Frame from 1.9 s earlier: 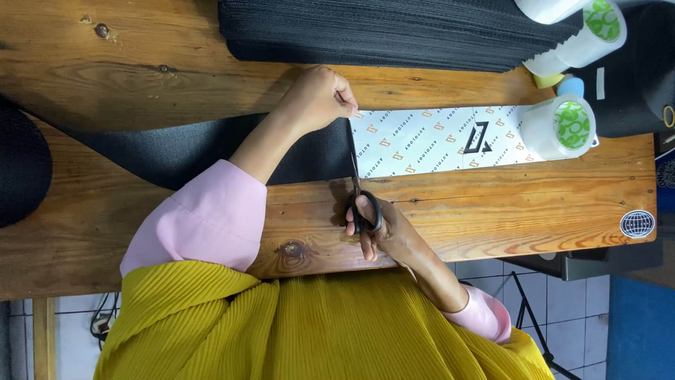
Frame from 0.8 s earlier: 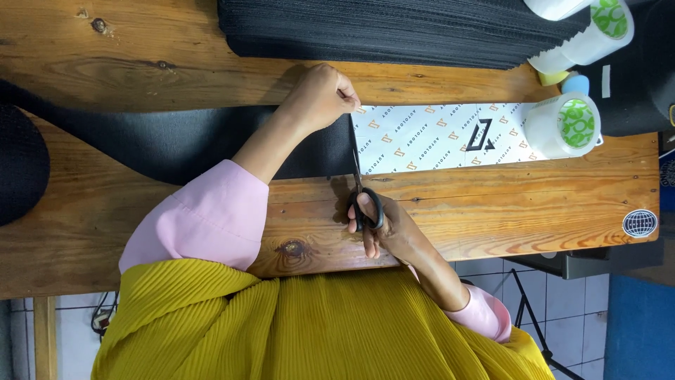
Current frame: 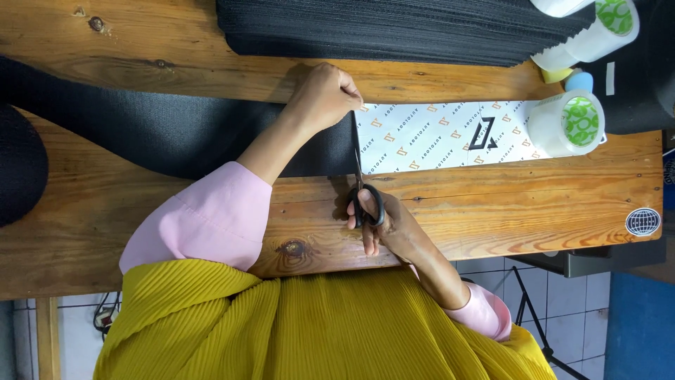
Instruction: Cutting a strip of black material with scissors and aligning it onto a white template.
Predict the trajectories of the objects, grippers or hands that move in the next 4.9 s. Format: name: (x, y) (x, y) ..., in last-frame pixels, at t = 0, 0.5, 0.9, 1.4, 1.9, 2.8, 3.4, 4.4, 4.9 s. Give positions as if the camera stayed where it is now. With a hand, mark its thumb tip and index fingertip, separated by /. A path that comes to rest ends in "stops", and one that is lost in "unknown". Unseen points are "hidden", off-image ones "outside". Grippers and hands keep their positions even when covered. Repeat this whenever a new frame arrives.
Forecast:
black-handled scissors: (360, 180) (361, 180) (360, 177) (359, 177) (358, 172) (358, 173) (358, 173) (358, 169) (358, 164)
left hand: (361, 104)/(360, 109) (361, 104)/(358, 111) (362, 104)/(360, 111) (355, 100)/(358, 110) (354, 99)/(360, 110) (358, 100)/(358, 111) (346, 100)/(338, 109) (344, 102)/(344, 103) (344, 102)/(343, 104)
right hand: (364, 190)/(350, 214) (366, 189)/(351, 216) (366, 185)/(350, 211) (364, 187)/(351, 212) (362, 182)/(348, 207) (360, 182)/(348, 208) (361, 182)/(349, 206) (358, 177)/(349, 203) (358, 172)/(347, 198)

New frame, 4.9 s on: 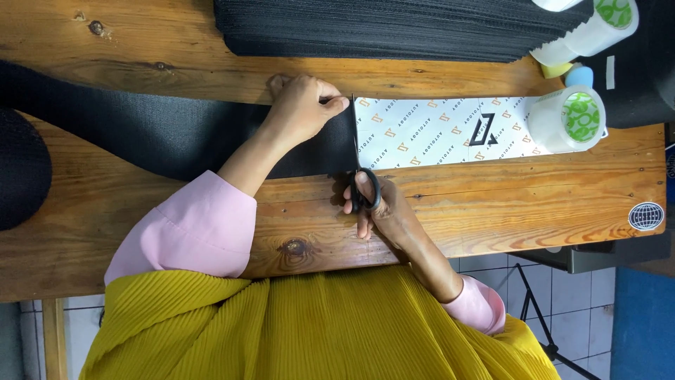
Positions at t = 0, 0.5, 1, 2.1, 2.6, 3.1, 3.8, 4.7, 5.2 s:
black-handled scissors: (358, 163) (357, 160) (357, 161) (358, 158) (357, 158) (356, 158) (357, 155) (420, 158) (415, 163)
long black strip: (177, 136) (178, 138) (178, 138) (179, 140) (179, 141) (179, 141) (180, 142) (158, 100) (156, 103)
right hand: (357, 171)/(347, 197) (357, 169)/(346, 196) (355, 170)/(346, 196) (358, 166)/(348, 193) (357, 166)/(348, 191) (354, 168)/(348, 192) (354, 164)/(348, 187) (410, 185)/(408, 188) (403, 191)/(404, 191)

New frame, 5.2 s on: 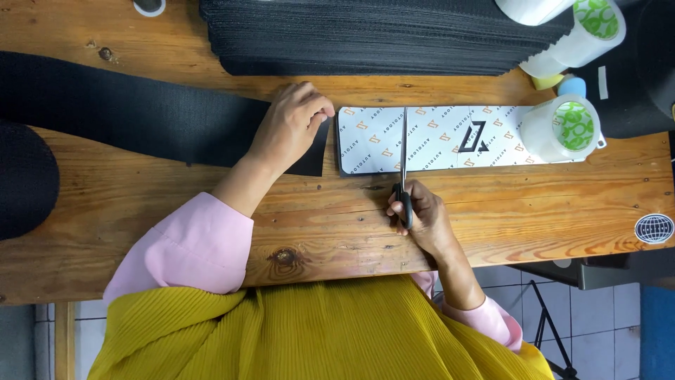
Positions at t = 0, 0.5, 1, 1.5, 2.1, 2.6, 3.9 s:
black-handled scissors: (404, 175) (403, 177) (401, 177) (401, 179) (400, 178) (398, 179) (412, 95)
long black strip: (153, 120) (152, 113) (156, 112) (145, 106) (150, 115) (152, 113) (146, 105)
left hand: (325, 116)/(327, 115) (321, 95)/(328, 96) (320, 92)/(331, 97) (313, 143)/(313, 115) (308, 156)/(314, 92) (305, 163)/(319, 112) (309, 140)/(311, 128)
right hand: (392, 203)/(395, 203) (389, 205)/(393, 205) (388, 206)/(394, 206) (387, 206)/(394, 206) (386, 207)/(394, 207) (385, 206)/(392, 206) (419, 115)/(432, 91)

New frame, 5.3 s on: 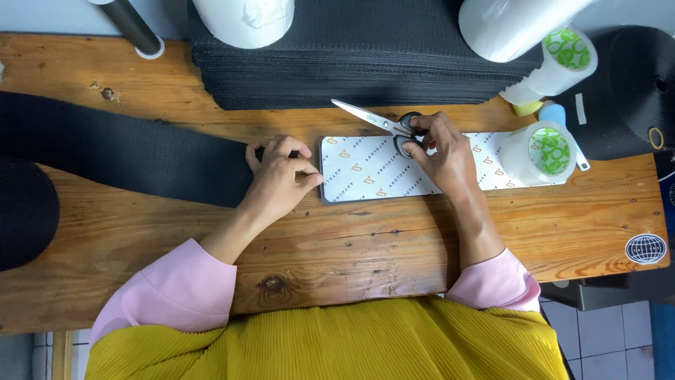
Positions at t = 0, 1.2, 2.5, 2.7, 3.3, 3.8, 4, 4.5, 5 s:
black-handled scissors: (394, 128) (372, 141) (277, 139) (250, 145) (369, 248) (216, 181) (201, 157) (144, 131) (138, 129)
long black strip: (132, 154) (60, 198) stops
left hand: (318, 178)/(314, 177) (322, 179)/(321, 122) (284, 148)/(298, 152) (250, 149)/(270, 151) (374, 257)/(376, 252) (229, 184)/(230, 182) (211, 161)/(204, 158) (149, 143)/(132, 141) (218, 129)/(212, 115)
right hand: (402, 144)/(415, 125) (378, 161)/(390, 141) (351, 201)/(352, 185) (352, 197)/(354, 182) (366, 177)/(368, 162) (369, 171)/(373, 159) (364, 172)/(371, 160) (366, 171)/(367, 158) (380, 162)/(381, 154)

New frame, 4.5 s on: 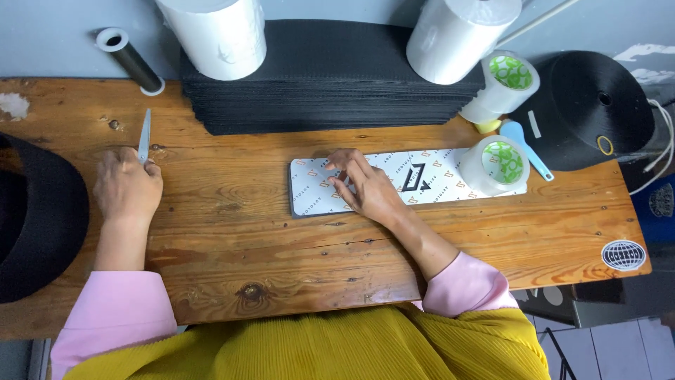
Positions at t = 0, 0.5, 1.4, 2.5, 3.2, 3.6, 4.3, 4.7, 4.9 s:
white printed template with black backing: (409, 177) (409, 177) (411, 178) (320, 171) stops
clear tape roll with green core: (494, 165) (494, 165) (494, 165) (494, 165) (408, 163) (393, 163) (392, 163) stops
left hand: (147, 165)/(132, 164) (204, 149)/(198, 136) (296, 176)/(290, 167) (191, 155)/(190, 146) (278, 175)/(272, 144) (292, 197)/(286, 154) (288, 204)/(286, 160) stops
right hand: (331, 179)/(330, 167) (346, 172)/(346, 165) (347, 171)/(345, 156) (430, 127)/(428, 111) (410, 144)/(410, 128) (402, 146)/(408, 136) (390, 166)/(388, 155) (397, 185)/(395, 168) (404, 185)/(403, 170)

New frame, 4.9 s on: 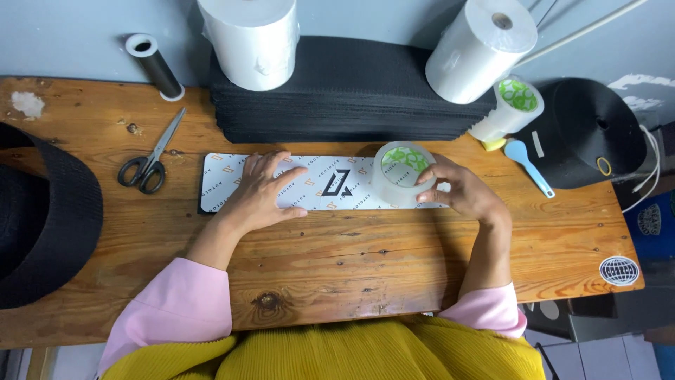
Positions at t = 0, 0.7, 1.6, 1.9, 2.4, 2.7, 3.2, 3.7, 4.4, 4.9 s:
white printed template with black backing: (330, 183) (330, 183) (331, 184) (332, 191) (344, 181) (355, 166) (362, 164) (360, 162) (336, 168) (316, 163)
clear tape roll with green core: (404, 173) (369, 56) stops
left hand: (306, 213)/(304, 172) (304, 216)/(306, 171) (302, 199)/(302, 161) (302, 208)/(300, 157) (297, 182)/(297, 152) (273, 159)/(268, 150) (258, 164)/(248, 152) (251, 168)/(244, 155) (225, 167)/(218, 153) (201, 168)/(189, 157)
right hand: (420, 199)/(418, 184) (370, 84)/(381, 73) (378, 192)/(379, 158) (382, 201)/(378, 155) (402, 169)/(396, 161) (419, 160)/(416, 157) (419, 158)/(421, 157) (418, 158)/(420, 155) (419, 164)/(430, 156) (433, 158)/(442, 156)

